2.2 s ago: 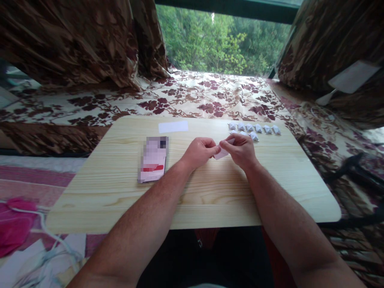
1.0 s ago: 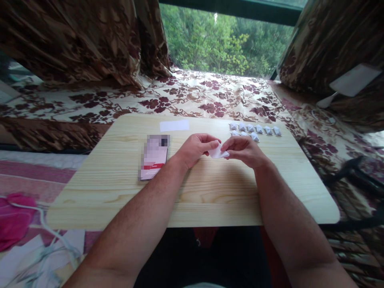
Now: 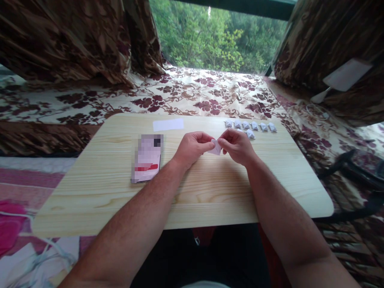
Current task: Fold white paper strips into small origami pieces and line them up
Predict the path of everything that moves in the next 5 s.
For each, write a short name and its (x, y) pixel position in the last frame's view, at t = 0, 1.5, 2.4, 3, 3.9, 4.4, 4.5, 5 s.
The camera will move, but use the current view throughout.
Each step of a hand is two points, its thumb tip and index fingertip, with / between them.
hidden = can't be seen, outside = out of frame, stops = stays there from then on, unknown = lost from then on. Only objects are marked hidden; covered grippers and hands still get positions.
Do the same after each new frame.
folded white paper strip: (216, 147) (214, 148) (211, 141) (205, 136) (211, 140) (211, 143) stops
left hand: (217, 144)/(215, 142) (214, 141)/(211, 144) (210, 133)/(208, 138) (202, 130)/(200, 135) (209, 133)/(207, 139) (212, 135)/(210, 138) stops
right hand: (218, 140)/(222, 143) (217, 141)/(220, 145) (213, 141)/(218, 145) (215, 142)/(217, 147) (212, 141)/(216, 150) (212, 140)/(213, 153) (211, 141)/(213, 153) (215, 137)/(212, 150)

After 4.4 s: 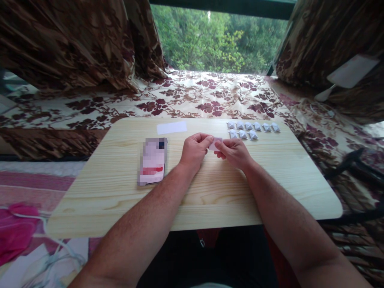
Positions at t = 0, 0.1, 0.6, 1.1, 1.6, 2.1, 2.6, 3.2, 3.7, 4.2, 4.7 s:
left hand: (215, 137)/(213, 140) (215, 137)/(213, 141) (216, 138)/(214, 142) (216, 138)/(213, 142) (216, 139)/(214, 145) (214, 139)/(211, 144) (211, 136)/(209, 142) (211, 134)/(210, 137) (216, 140)/(213, 135) (218, 144)/(217, 139) (218, 145)/(217, 141)

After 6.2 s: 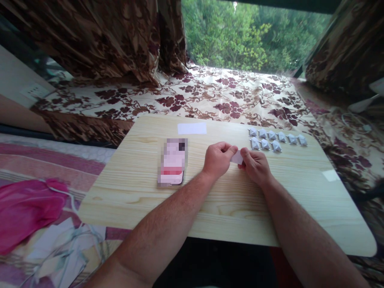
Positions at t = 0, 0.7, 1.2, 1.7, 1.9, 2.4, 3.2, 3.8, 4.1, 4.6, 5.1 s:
folded white paper strip: (237, 157) (235, 150) (231, 147) (232, 151) (233, 149) (233, 145) (235, 147) (239, 146) (239, 145) (238, 143) (239, 146)
left hand: (238, 146)/(235, 154) (234, 141)/(230, 150) (230, 138)/(227, 147) (237, 143)/(231, 149) (235, 143)/(233, 146) (231, 147)/(232, 137) (236, 146)/(233, 143) (238, 148)/(236, 140) (239, 151)/(236, 141) (238, 145)/(234, 140) (237, 143)/(235, 141)
right hand: (242, 149)/(241, 167) (235, 151)/(234, 165) (233, 146)/(230, 159) (235, 150)/(231, 162) (235, 151)/(231, 161) (235, 149)/(234, 153) (233, 151)/(237, 144) (243, 145)/(241, 144) (243, 145)/(241, 143) (239, 150)/(238, 142) (240, 150)/(238, 142)

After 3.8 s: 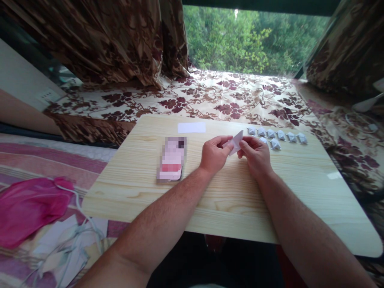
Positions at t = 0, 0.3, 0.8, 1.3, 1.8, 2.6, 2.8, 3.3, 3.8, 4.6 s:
left hand: (234, 144)/(233, 137) (235, 147)/(233, 138) (234, 142)/(231, 137) (234, 139)/(232, 137) (242, 147)/(238, 141) (226, 138)/(228, 138) (225, 137)/(226, 137) (229, 144)/(228, 141) (227, 143)/(227, 141) (225, 145)/(228, 141)
right hand: (240, 141)/(238, 141) (240, 141)/(238, 140) (235, 146)/(234, 139) (236, 146)/(235, 139) (235, 145)/(235, 142) (237, 142)/(236, 144) (239, 142)/(236, 142) (239, 144)/(234, 142) (240, 146)/(234, 143) (242, 150)/(237, 146)

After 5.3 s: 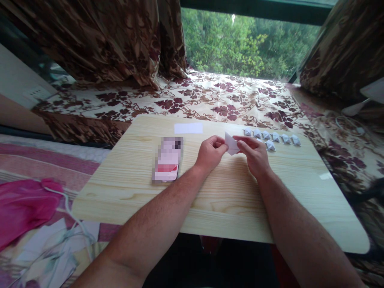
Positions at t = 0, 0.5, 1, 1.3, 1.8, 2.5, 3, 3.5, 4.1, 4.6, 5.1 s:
folded white paper strip: (232, 144) (234, 143) (235, 148) (235, 148) (235, 150) (236, 153) (237, 155) (234, 148) (230, 144) (227, 143) (231, 149)
left hand: (229, 146)/(227, 146) (238, 150)/(232, 150) (234, 146)/(230, 151) (234, 145)/(230, 151) (235, 147)/(230, 153) (236, 150)/(230, 155) (236, 152)/(231, 157) (234, 146)/(228, 151) (230, 142)/(226, 148) (228, 141)/(225, 146) (230, 142)/(227, 142)
right hand: (237, 143)/(235, 137) (238, 142)/(238, 143) (237, 143)/(238, 148) (237, 143)/(238, 148) (239, 140)/(239, 146) (242, 139)/(238, 143) (243, 139)/(240, 144) (239, 140)/(238, 152) stops

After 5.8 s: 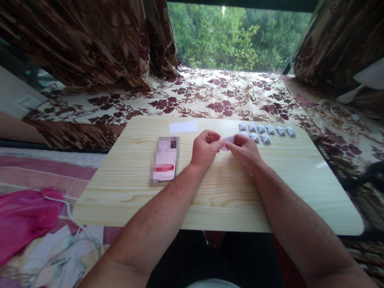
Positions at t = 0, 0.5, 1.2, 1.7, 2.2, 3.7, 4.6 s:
right hand: (226, 144)/(234, 149) (231, 141)/(228, 140) (231, 140)/(228, 135) (230, 141)/(227, 140) (232, 138)/(232, 134) (228, 140)/(232, 134) (231, 140)/(231, 141)

